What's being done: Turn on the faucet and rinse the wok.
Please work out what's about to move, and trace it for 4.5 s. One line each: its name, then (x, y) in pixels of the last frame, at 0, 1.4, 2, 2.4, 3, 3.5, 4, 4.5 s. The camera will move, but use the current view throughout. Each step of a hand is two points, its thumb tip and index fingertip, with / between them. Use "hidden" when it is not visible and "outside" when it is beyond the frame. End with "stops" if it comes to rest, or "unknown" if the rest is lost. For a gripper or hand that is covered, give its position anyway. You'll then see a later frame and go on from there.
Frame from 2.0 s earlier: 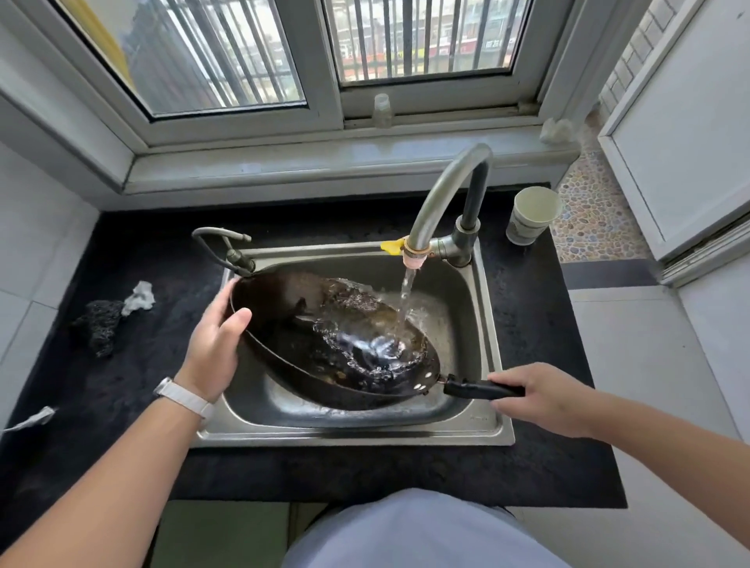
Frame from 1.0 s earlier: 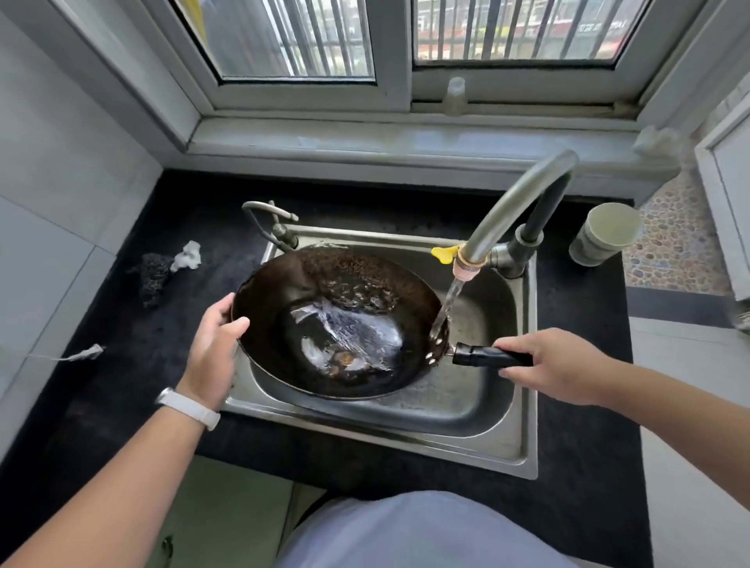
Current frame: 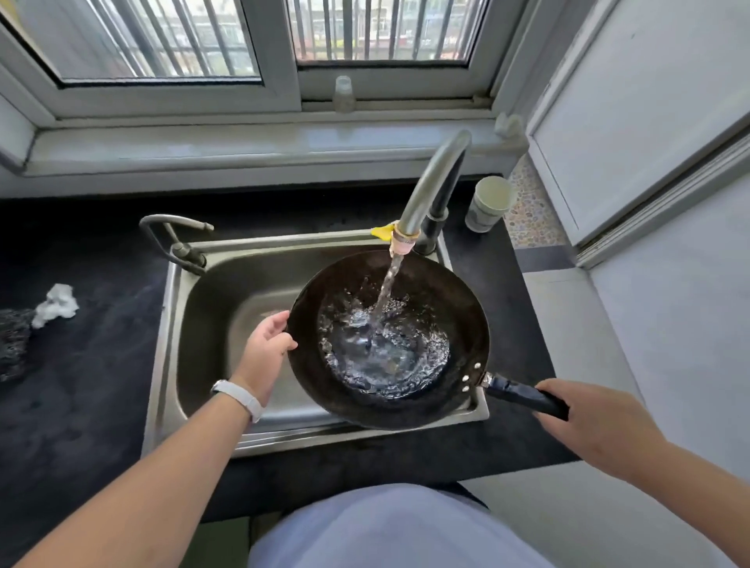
dark wok with black handle: (389, 338) (331, 349) (309, 292) (308, 285) (306, 294) (294, 311) (278, 347) (279, 375)
left hand: (290, 348)/(295, 319) (246, 337)/(256, 309) (219, 300)/(236, 272) (217, 301)/(235, 277) (207, 303)/(224, 293) (209, 303)/(220, 301) (184, 314)/(195, 311) (182, 323)/(207, 327)
right hand: (540, 411)/(544, 410) (471, 412)/(482, 414) (452, 349)/(465, 347) (446, 338)/(458, 333) (447, 341)/(462, 334) (429, 355)/(445, 349) (445, 377)/(444, 375) (430, 404)/(448, 399)

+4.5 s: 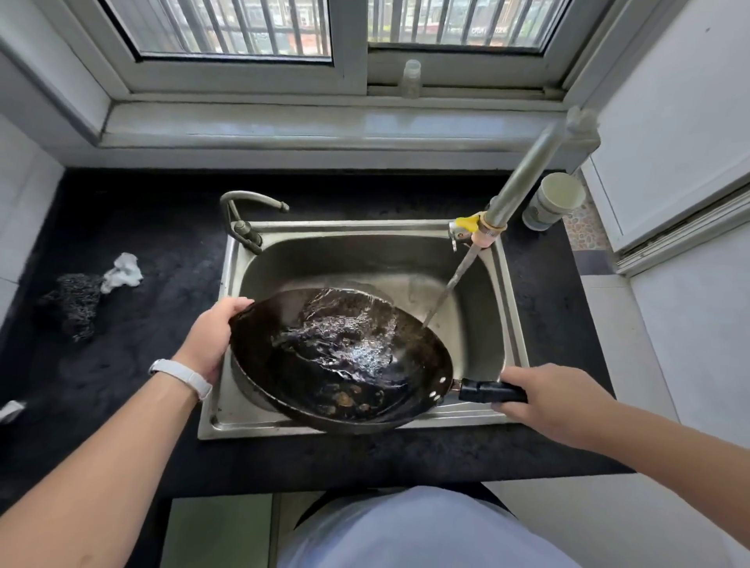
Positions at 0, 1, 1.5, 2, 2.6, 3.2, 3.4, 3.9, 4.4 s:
dark wok with black handle: (340, 358) (356, 331) (361, 312) (352, 320) (356, 323) (351, 335) (350, 348) (375, 360) (404, 369)
left hand: (247, 300)/(269, 306) (250, 276)/(268, 269) (361, 413)/(367, 414) (460, 404)/(453, 394) (470, 412)/(459, 408) (446, 422)/(435, 404) (435, 428)/(429, 411) (446, 435)/(440, 424) (466, 442)/(460, 433)
right hand: (491, 401)/(510, 397) (501, 413)/(523, 423) (483, 430)/(500, 440) (469, 437)/(474, 446) (478, 443)/(470, 415) (455, 469)/(448, 453) (446, 478)/(439, 465) (444, 494)/(439, 488) (458, 498)/(450, 492)

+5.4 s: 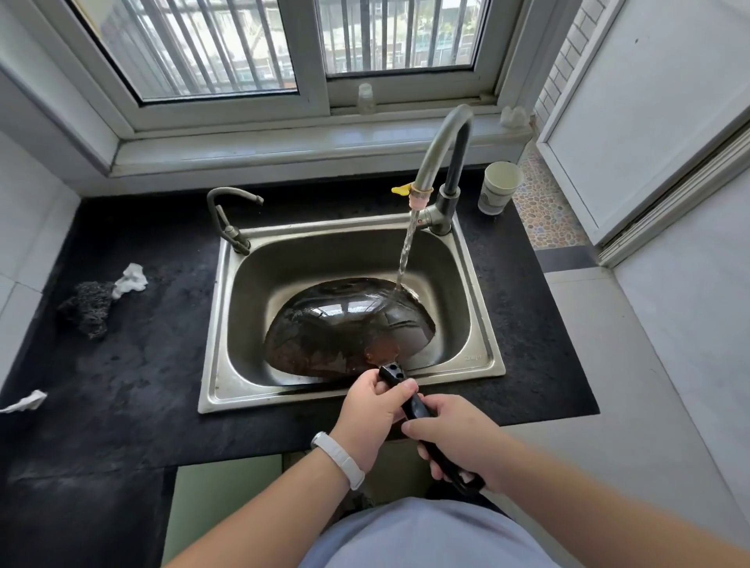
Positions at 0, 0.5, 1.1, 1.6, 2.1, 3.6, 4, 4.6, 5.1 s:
dark wok with black handle: (349, 328) (326, 316) (377, 307) (395, 309) (388, 314) (374, 307) (369, 319) (321, 310) (319, 298)
left hand: (411, 383)/(408, 381) (391, 353)/(391, 352) (433, 346)/(432, 348) (452, 358)/(447, 360) (451, 395)/(438, 381) (449, 371)/(434, 357) (444, 393)/(427, 374) (401, 391)/(382, 371) (387, 378)/(368, 361)
right hand: (405, 425)/(398, 422) (391, 391)/(387, 390) (430, 377)/(426, 379) (444, 389)/(436, 389) (436, 431)/(436, 427) (443, 415)/(439, 406) (437, 444)/(434, 434) (385, 445)/(386, 437) (370, 431)/(364, 419)

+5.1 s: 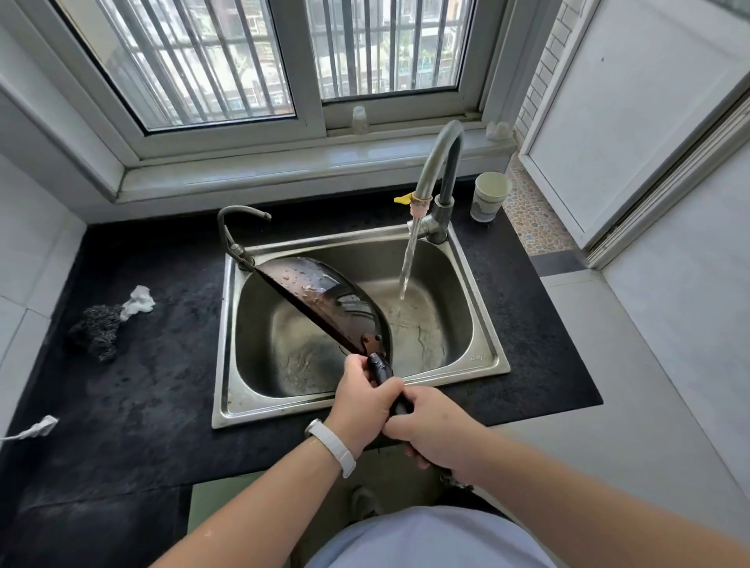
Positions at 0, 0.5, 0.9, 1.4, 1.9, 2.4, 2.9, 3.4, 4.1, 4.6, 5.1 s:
dark wok with black handle: (330, 305) (370, 290) (388, 283) (395, 285) (376, 293) (404, 278) (410, 277) (413, 280) (404, 283) (359, 294) (334, 299)
left hand: (400, 378)/(380, 363) (431, 363)/(411, 352) (441, 345)/(424, 338) (456, 340)/(433, 332) (448, 386)/(428, 367) (450, 392)/(438, 368) (463, 391)/(446, 366) (463, 389)/(448, 367) (458, 385)/(444, 366) (423, 383)/(409, 365) (388, 363)/(370, 350)
right hand: (389, 428)/(381, 418) (416, 410)/(409, 400) (433, 383)/(428, 375) (447, 376)/(439, 371) (436, 439)/(428, 414) (439, 445)/(430, 423) (453, 448)/(443, 426) (456, 444)/(449, 427) (452, 438)/(443, 417) (421, 435)/(409, 415) (383, 406)/(370, 402)

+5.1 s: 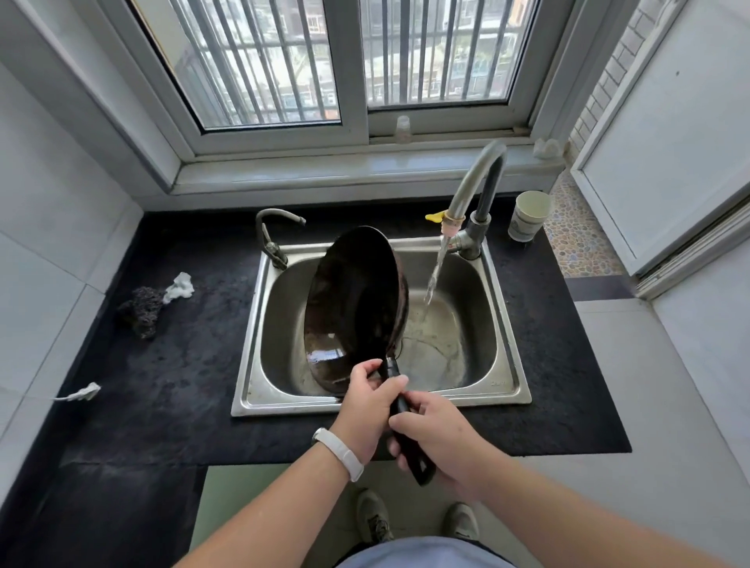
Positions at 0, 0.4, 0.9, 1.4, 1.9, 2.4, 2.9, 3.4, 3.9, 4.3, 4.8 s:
dark wok with black handle: (355, 309) (342, 318) (344, 328) (336, 339) (333, 337) (317, 317) (316, 299) (329, 281) (343, 264) (349, 257) (349, 261)
left hand: (402, 378)/(386, 362) (406, 384)/(381, 364) (402, 398)/(387, 404) (394, 418)/(382, 416) (367, 419)/(359, 411) (312, 425)/(307, 401) (290, 421)/(291, 375) (292, 408)/(286, 356) (325, 390)/(319, 344) (341, 384)/(329, 339) (343, 385)/(332, 343)
right hand: (391, 423)/(379, 416) (394, 423)/(380, 421) (379, 448)/(376, 447) (368, 455)/(364, 456) (347, 457)/(351, 458) (373, 426)/(369, 429) (398, 404)/(397, 400) (440, 362)/(445, 325) (469, 304)/(462, 274) (464, 284)/(444, 258) (485, 271)/(466, 257)

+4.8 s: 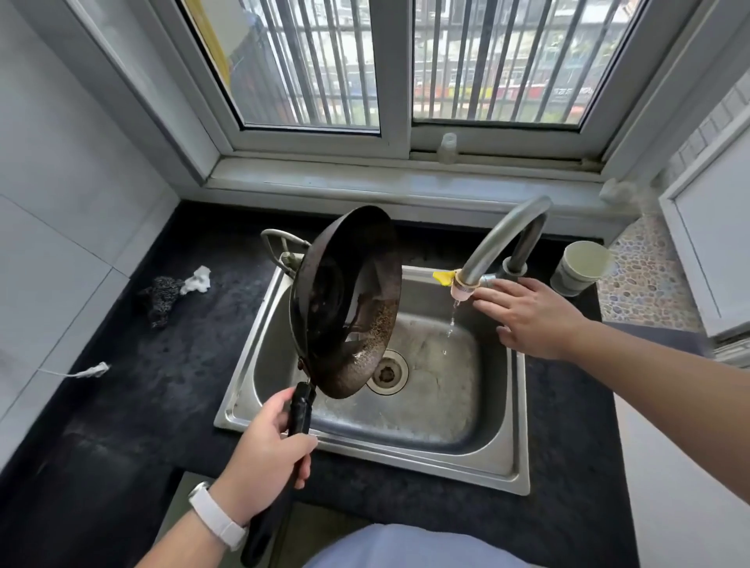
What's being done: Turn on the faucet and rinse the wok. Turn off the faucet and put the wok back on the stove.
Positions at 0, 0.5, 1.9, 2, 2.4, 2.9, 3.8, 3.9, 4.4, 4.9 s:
dark wok with black handle: (347, 301) (343, 306) (282, 382) (284, 394) (257, 487) outside hidden hidden hidden hidden
left hand: (310, 439)/(310, 388) (307, 445)/(307, 396) outside/(256, 527) outside/(263, 547) outside outside unknown
right hand: (504, 333)/(487, 309) (457, 400)/(454, 385) (219, 551)/(227, 511) outside/(232, 531) outside outside unknown

